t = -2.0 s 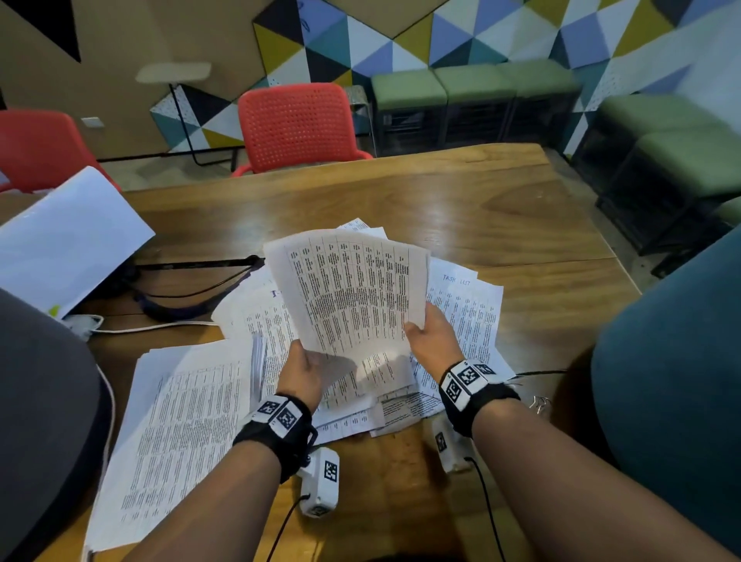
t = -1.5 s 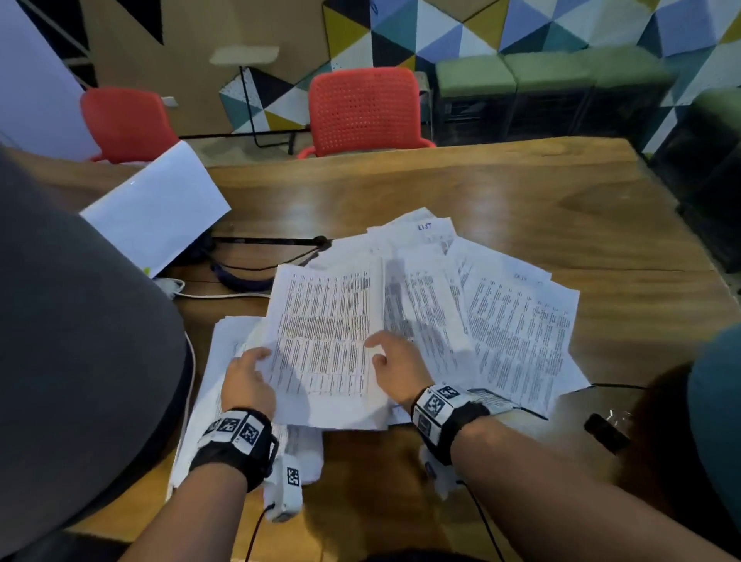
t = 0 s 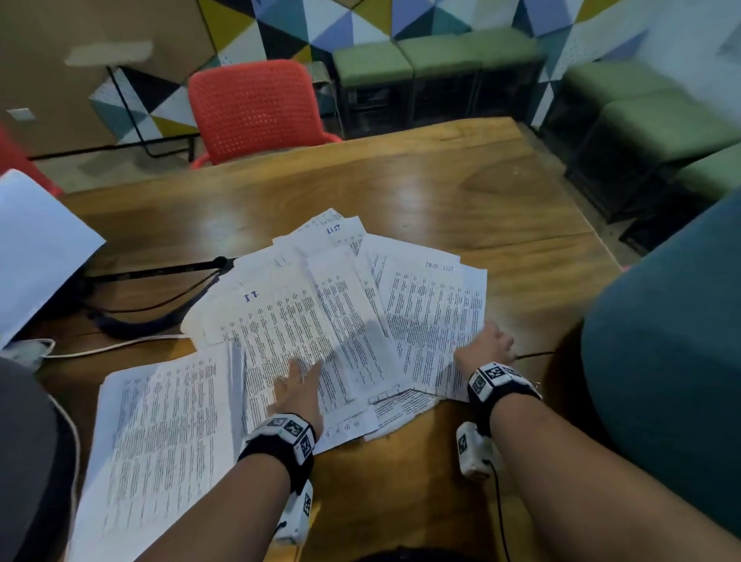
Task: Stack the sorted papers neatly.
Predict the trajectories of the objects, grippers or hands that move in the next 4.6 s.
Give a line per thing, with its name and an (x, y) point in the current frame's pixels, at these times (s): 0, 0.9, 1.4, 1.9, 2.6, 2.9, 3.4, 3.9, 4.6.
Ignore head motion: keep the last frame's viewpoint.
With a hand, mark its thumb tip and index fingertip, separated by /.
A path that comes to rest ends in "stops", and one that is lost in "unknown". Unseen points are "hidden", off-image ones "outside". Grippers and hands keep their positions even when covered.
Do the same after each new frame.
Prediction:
bunch of sheets headed TASK LIST: (428, 322) (374, 231) (303, 229) (345, 356) (343, 370) (323, 369) (346, 393) (272, 371) (275, 385)
left hand: (302, 416)/(319, 359) (313, 410)/(319, 360) (284, 331)/(256, 319) (263, 382)/(261, 381) (304, 387)/(269, 356) (271, 382)/(254, 365) (307, 397)/(281, 383) (238, 397)/(202, 384) (228, 411)/(213, 398)
right hand: (465, 354)/(487, 324) (445, 265)/(435, 241) (370, 261)/(371, 248) (382, 323)/(387, 310) (384, 345)/(388, 351) (402, 331)/(396, 336) (377, 298)/(369, 298) (353, 328)/(348, 329) (352, 341)/(349, 347)

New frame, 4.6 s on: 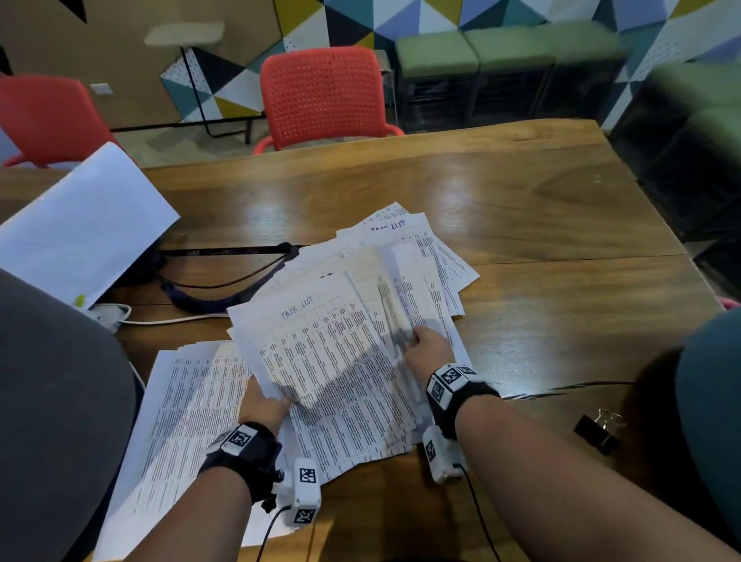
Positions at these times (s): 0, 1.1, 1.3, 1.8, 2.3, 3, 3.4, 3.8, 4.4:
bunch of sheets headed TASK LIST: (330, 377) (363, 378) (378, 398) (378, 382) (366, 290) (369, 321) (275, 393) (229, 441) (249, 439)
left hand: (286, 397)/(273, 382) (316, 385)/(299, 367) (314, 383)/(305, 377) (325, 393)/(312, 374) (312, 348)/(305, 312) (310, 340)/(304, 320) (196, 394)/(208, 360) (150, 460)/(168, 409) (180, 466)/(170, 407)
right hand: (415, 343)/(413, 350) (478, 260)/(472, 251) (464, 274)/(464, 266) (440, 379)/(430, 359) (439, 305)/(445, 278) (439, 309)/(433, 293) (330, 375)/(334, 327) (282, 422)/(276, 384) (304, 431)/(304, 417)

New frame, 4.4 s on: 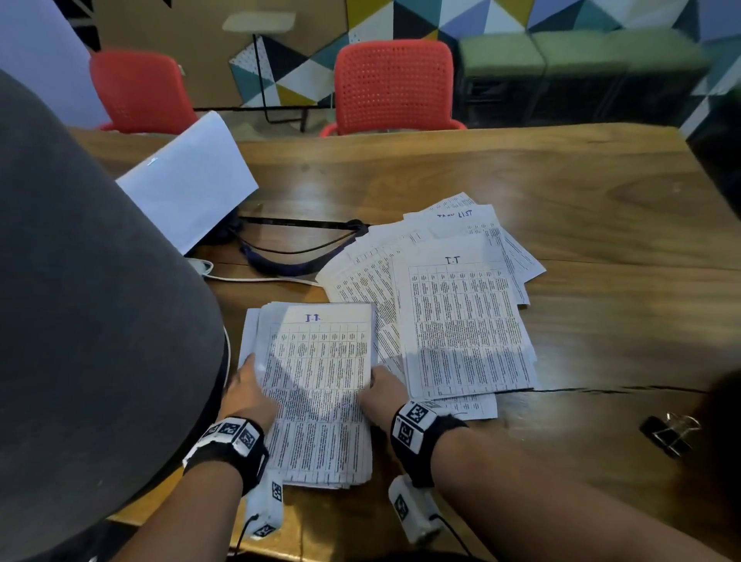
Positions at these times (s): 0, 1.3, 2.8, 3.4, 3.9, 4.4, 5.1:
bunch of sheets headed I.T: (465, 319) (465, 319) (484, 341) (456, 334) (532, 249) (527, 231) (444, 355)
left hand: (258, 406)/(250, 354) (300, 364)/(300, 332) (424, 334)/(419, 318) (392, 346)/(360, 309) (365, 337)/(358, 325) (368, 354)/(362, 343) (383, 346)/(367, 338)
right hand: (370, 392)/(368, 381) (427, 354)/(416, 331) (562, 336)/(554, 336) (542, 340)/(527, 334) (610, 272)/(602, 281) (610, 257)/(601, 263) (524, 327)/(525, 304)

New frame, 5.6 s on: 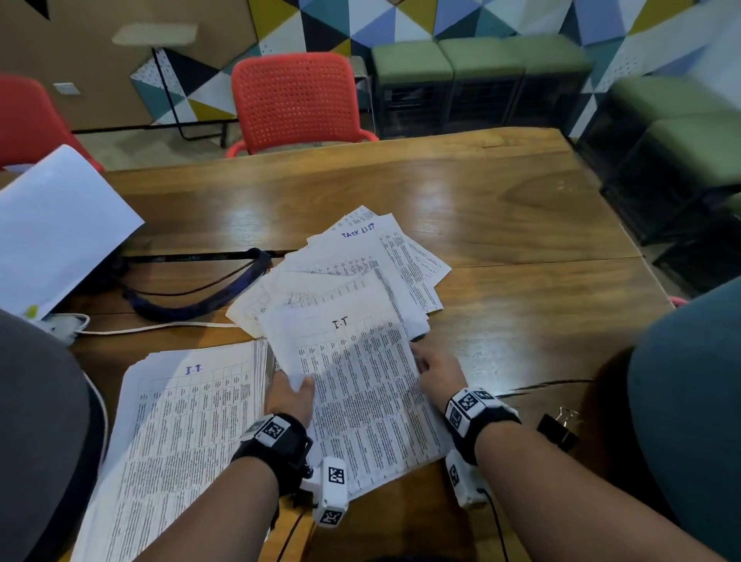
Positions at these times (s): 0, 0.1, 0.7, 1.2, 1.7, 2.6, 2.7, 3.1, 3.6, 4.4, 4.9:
bunch of sheets headed I.T: (359, 388) (361, 389) (338, 307) (349, 335) (267, 386) (199, 451) (202, 449) (179, 434) hidden hidden hidden
bunch of loose printed sheets: (365, 253) (365, 253) (365, 253) (365, 253) (365, 253) (365, 253) (365, 253) (365, 253) (365, 253) (395, 343) (396, 365)
left hand: (308, 374)/(290, 373) (309, 374)/(294, 365) (289, 331)/(267, 307) (295, 360)/(282, 338) (197, 393)/(169, 361) (138, 462)/(144, 428) (148, 456)/(153, 415) (234, 394)/(245, 362) (313, 361)/(295, 329) (343, 370)/(310, 332) (308, 359)/(307, 367)
right hand: (421, 372)/(403, 345) (416, 365)/(399, 348) (410, 314)/(419, 273) (412, 334)/(407, 312) (328, 385)/(326, 354) (248, 446)/(236, 409) (259, 429)/(247, 395) (358, 371)/(350, 362) (421, 329)/(437, 308) (478, 361)/(464, 332) (489, 385)/(490, 375)

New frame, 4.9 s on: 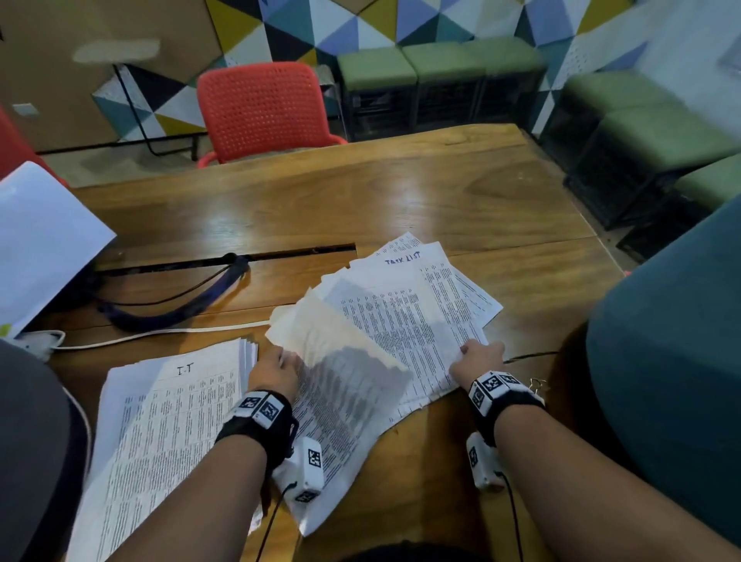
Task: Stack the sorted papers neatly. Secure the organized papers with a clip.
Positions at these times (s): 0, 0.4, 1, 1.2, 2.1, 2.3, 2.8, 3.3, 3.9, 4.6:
bunch of loose printed sheets: (370, 348) (355, 329) (358, 345) (366, 344) (362, 347) (351, 328) (347, 347) (348, 388) (336, 360) (326, 330)
left hand: (289, 354)/(288, 362) (269, 333)/(270, 346) (292, 366)/(282, 368) (298, 358)/(282, 361) (299, 351)/(288, 348) (286, 337)/(279, 342) (295, 350)/(275, 340) (286, 395)/(269, 380) (282, 382)/(268, 353) (265, 359)/(246, 320)
right hand: (463, 364)/(465, 355) (457, 328)/(453, 324) (445, 323)/(445, 311) (454, 335)/(467, 307) (437, 308)/(438, 302) (446, 300)/(446, 298) (399, 341)/(390, 319) (411, 364)/(405, 369) (403, 364)/(397, 330) (380, 338)/(372, 290)

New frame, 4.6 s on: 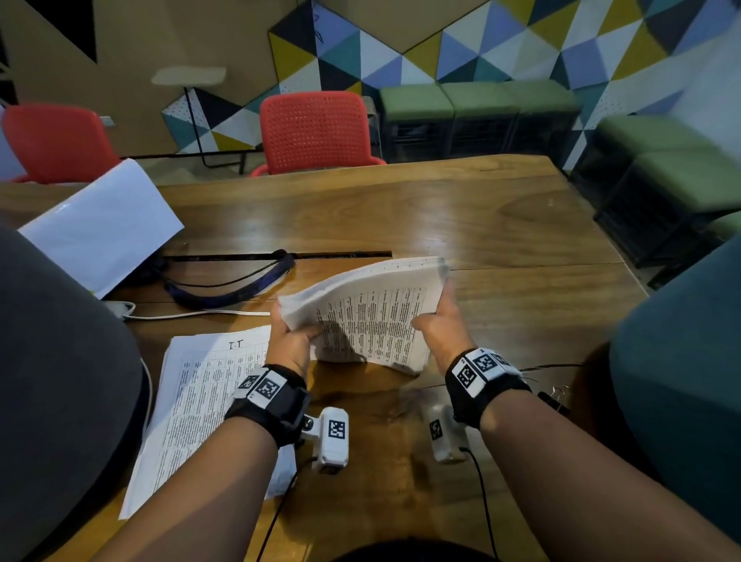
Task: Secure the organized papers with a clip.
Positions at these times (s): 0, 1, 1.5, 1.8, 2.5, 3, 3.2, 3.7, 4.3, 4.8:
thick stack of printed papers: (203, 411) (203, 411) (274, 402) (278, 401) (285, 293) (352, 317) (350, 317) (348, 316) (349, 291) (355, 334)
bunch of loose printed sheets: (368, 315) (275, 371) (271, 400) hidden hidden hidden hidden hidden hidden hidden
left hand: (317, 331)/(304, 296) (199, 400)/(171, 390) (197, 399)/(190, 400) (219, 399)/(214, 393) (240, 332)/(228, 300) (320, 319)/(294, 278) (316, 318)/(294, 276) (314, 307)/(300, 274) (299, 327)/(295, 306) (300, 338)/(279, 314)
right hand: (417, 325)/(416, 278) (321, 363)/(319, 357) (331, 388)/(331, 379) (326, 387)/(331, 377) (348, 317)/(343, 292) (401, 309)/(415, 265) (400, 284)/(385, 226) (359, 282)/(336, 237) (434, 264)/(429, 264) (423, 326)/(432, 290)

